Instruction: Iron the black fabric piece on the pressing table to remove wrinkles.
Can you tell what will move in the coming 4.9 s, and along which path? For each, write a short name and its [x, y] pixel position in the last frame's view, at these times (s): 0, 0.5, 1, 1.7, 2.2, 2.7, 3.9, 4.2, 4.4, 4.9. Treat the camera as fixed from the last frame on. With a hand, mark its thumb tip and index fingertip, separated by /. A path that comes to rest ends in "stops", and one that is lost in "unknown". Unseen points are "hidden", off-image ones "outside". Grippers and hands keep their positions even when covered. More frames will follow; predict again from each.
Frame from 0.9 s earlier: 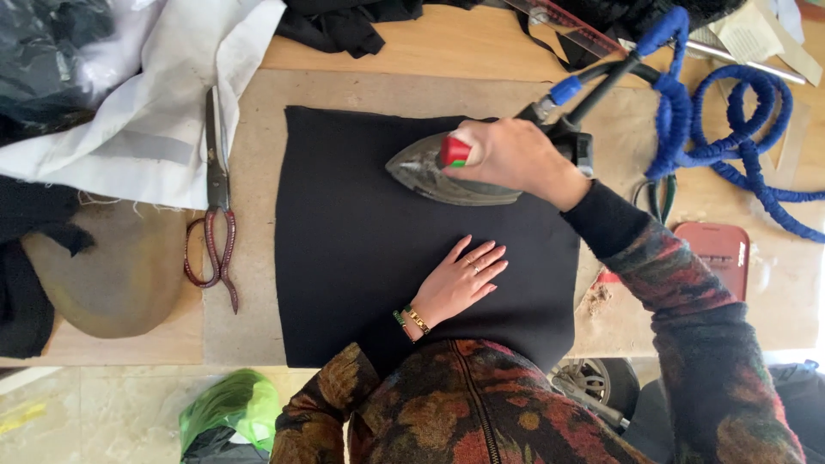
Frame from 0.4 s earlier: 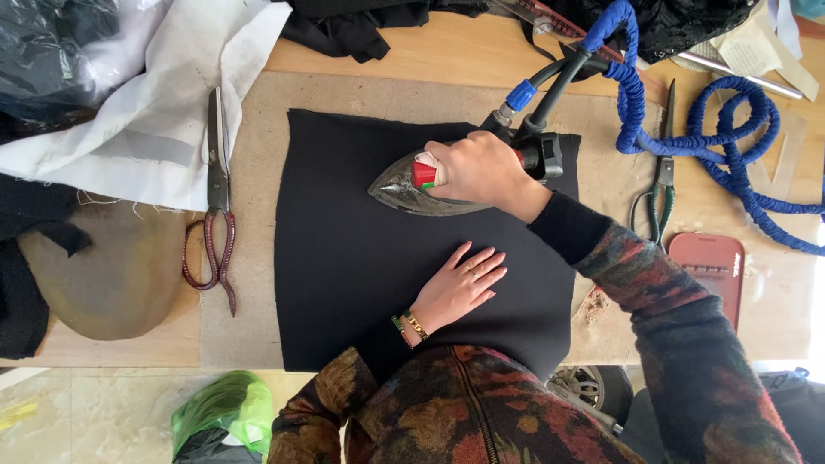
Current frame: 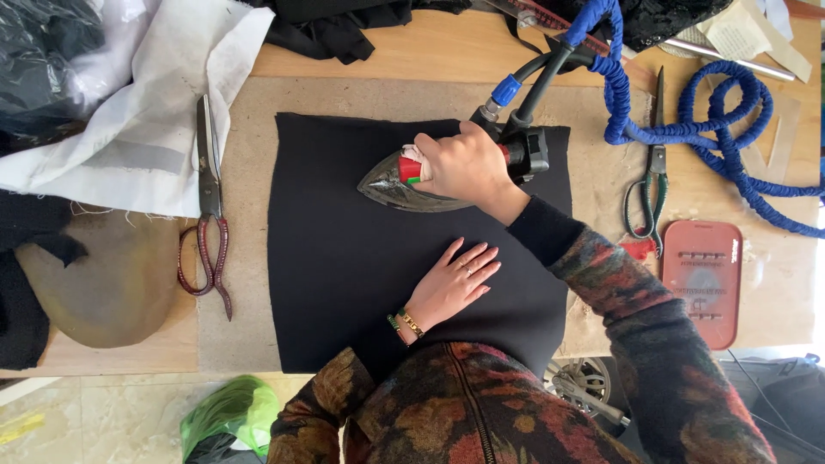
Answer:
left hand: [489, 287]/[500, 264] [487, 287]/[498, 263] [488, 293]/[493, 264] [495, 314]/[505, 277] [495, 317]/[508, 281] [503, 309]/[501, 279] [407, 294]/[399, 260] [377, 281]/[363, 246] [371, 277]/[355, 240] [368, 261]/[354, 224]
right hand: [416, 182]/[426, 150] [413, 175]/[423, 146] [411, 175]/[420, 144] [407, 163]/[429, 148] [401, 161]/[430, 147] [404, 161]/[426, 145] [407, 158]/[441, 155] [409, 157]/[443, 155] [407, 160]/[446, 156] [416, 171]/[435, 152]

